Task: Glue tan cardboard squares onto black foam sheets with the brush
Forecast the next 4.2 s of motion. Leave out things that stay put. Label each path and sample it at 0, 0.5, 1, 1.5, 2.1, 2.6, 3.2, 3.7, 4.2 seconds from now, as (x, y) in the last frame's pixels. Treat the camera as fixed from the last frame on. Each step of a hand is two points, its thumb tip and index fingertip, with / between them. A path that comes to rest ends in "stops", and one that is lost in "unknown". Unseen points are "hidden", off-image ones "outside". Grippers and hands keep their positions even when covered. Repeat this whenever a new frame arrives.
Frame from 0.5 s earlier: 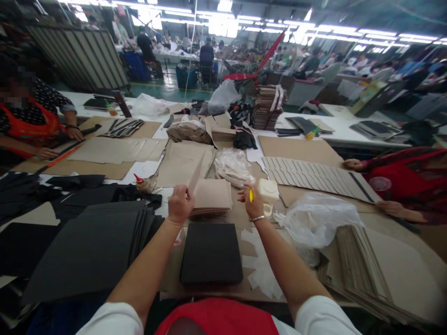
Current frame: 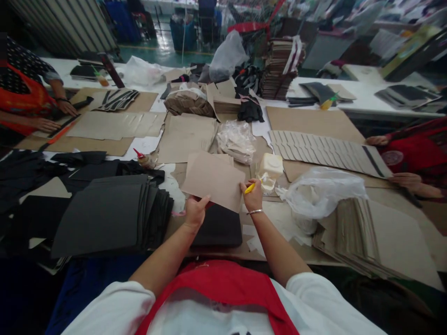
yellow-handled glue brush: (254, 185) (262, 207) (243, 212) (242, 210) (241, 209) (241, 208) (212, 198) (241, 200) (267, 218)
tan cardboard square: (214, 181) (224, 210) (213, 216) stops
left hand: (210, 193)/(208, 186) (196, 210)/(199, 214) (190, 218)/(189, 224) (191, 217)/(189, 224) (192, 216)/(189, 223) (190, 218)/(187, 223) (206, 225)/(206, 216) (207, 226)/(207, 216) (209, 226)/(207, 217)
right hand: (241, 184)/(248, 182) (251, 208)/(256, 205) (235, 210)/(238, 210) (235, 211)/(236, 210) (235, 212)/(236, 209) (232, 212)/(235, 208) (207, 193)/(209, 198) (238, 195)/(240, 200) (262, 219)/(262, 214)

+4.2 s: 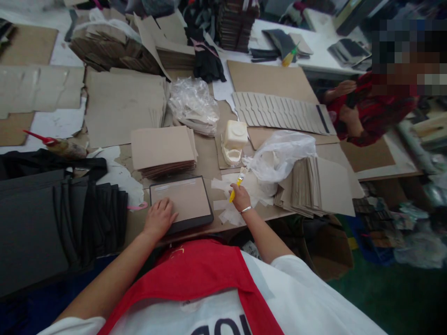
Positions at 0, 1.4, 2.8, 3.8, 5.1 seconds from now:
yellow-handled glue brush: (235, 189) (205, 174) (201, 185) (194, 200) (161, 137)
black foam sheet: (29, 233) (29, 233) outside (93, 236) (180, 207)
thin white strip: (222, 185) (178, 187) (181, 183) (181, 183) hidden
left hand: (175, 212)/(172, 203) (155, 190)/(154, 196) (73, 218)/(67, 208) (5, 249)/outside (178, 177)/(175, 158)
right hand: (231, 191)/(231, 186) (196, 179)/(199, 176) (194, 193)/(192, 188) (183, 202)/(183, 197) (157, 133)/(156, 139)

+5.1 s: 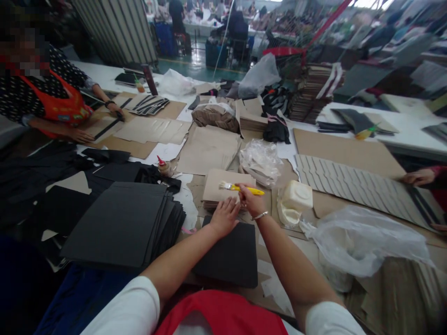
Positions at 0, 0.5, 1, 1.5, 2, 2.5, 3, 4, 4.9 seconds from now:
yellow-handled glue brush: (242, 188) (230, 172) (242, 181) (257, 191) (273, 202) (267, 210) (274, 256) (259, 244) (254, 242)
tan cardboard square: (228, 187) (228, 187) (228, 187) (230, 188) (227, 178) (222, 200) (232, 251) (225, 245) (222, 245)
left hand: (236, 221)/(239, 204) (234, 219)/(236, 201) (235, 207)/(235, 200) (233, 206)/(231, 200) (224, 194)/(225, 194) (217, 218)/(213, 208) (207, 240)/(205, 246) (203, 232)/(199, 239) (202, 232)/(197, 237)
right hand: (241, 185)/(237, 187) (226, 170)/(225, 173) unknown

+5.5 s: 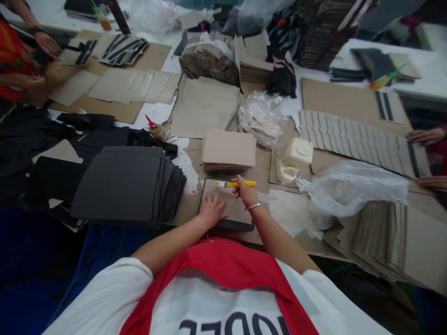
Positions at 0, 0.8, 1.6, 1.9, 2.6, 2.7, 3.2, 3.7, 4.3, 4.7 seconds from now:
yellow-handled glue brush: (237, 184) (293, 196) (273, 197) (271, 199) (259, 195) (259, 195) (258, 184) (258, 183) (241, 193) (250, 198)
thin white strip: hidden (272, 198) (267, 198) (260, 196) (240, 197) (234, 196) (229, 185) (229, 184) (233, 187) (233, 187)
left hand: (225, 215)/(225, 197) (234, 214)/(238, 205) (244, 212)/(247, 203) (247, 211)/(248, 202) (234, 198)/(232, 203) (225, 193)/(224, 197) (210, 183)/(209, 186) (210, 182)/(208, 187) (229, 204)/(228, 188) (217, 203)/(213, 187)
right hand: (238, 175)/(232, 182) (287, 192)/(283, 190) (270, 200)/(267, 195) (268, 201)/(265, 198) (249, 203)/(251, 199) (249, 203)/(251, 198) (248, 188)/(250, 184) (247, 187)/(250, 183) (239, 201)/(236, 197) (244, 206)/(240, 201)

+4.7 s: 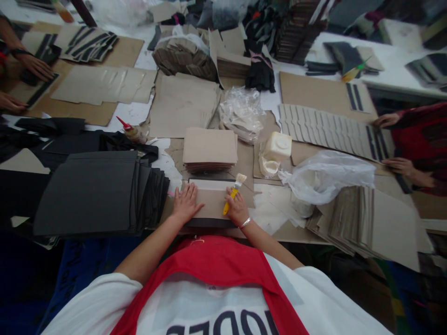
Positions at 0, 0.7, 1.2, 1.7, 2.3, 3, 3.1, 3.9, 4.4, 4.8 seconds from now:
yellow-handled glue brush: (233, 195) (259, 195) (249, 189) (260, 194) (252, 195) (206, 199) (199, 203) (247, 206) (256, 212) (262, 199)
black foam sheet: (84, 196) (84, 196) (94, 193) (140, 202) (213, 202) stops
left hand: (201, 202)/(196, 186) (175, 212)/(173, 217) (65, 195)/(36, 195) (109, 204)/(99, 202) (189, 198)/(186, 202) (217, 230)/(222, 217) (216, 230)/(221, 216) (215, 228)/(222, 217) (217, 228)/(223, 217) (218, 209)/(218, 201)
right hand: (228, 203)/(224, 198) (249, 197)/(248, 192) (237, 191)/(242, 187) (248, 193)/(249, 189) (239, 197)/(243, 194) (201, 198)/(202, 199) (194, 202)/(196, 204) (242, 203)/(242, 206) (253, 214)/(251, 210) (253, 200)/(252, 198)

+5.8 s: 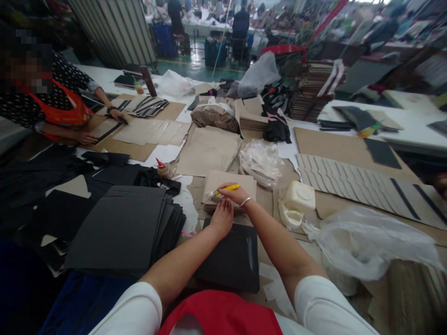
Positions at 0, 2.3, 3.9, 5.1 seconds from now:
yellow-handled glue brush: (225, 190) (283, 228) hidden (262, 244)
tan cardboard square: (229, 189) (233, 218) (226, 248) (225, 248)
left hand: (232, 219)/(232, 203) (226, 242)/(222, 231) (203, 248)/(197, 255) (201, 247)/(195, 254)
right hand: (219, 189)/(219, 189) (269, 225)/(277, 222) unknown

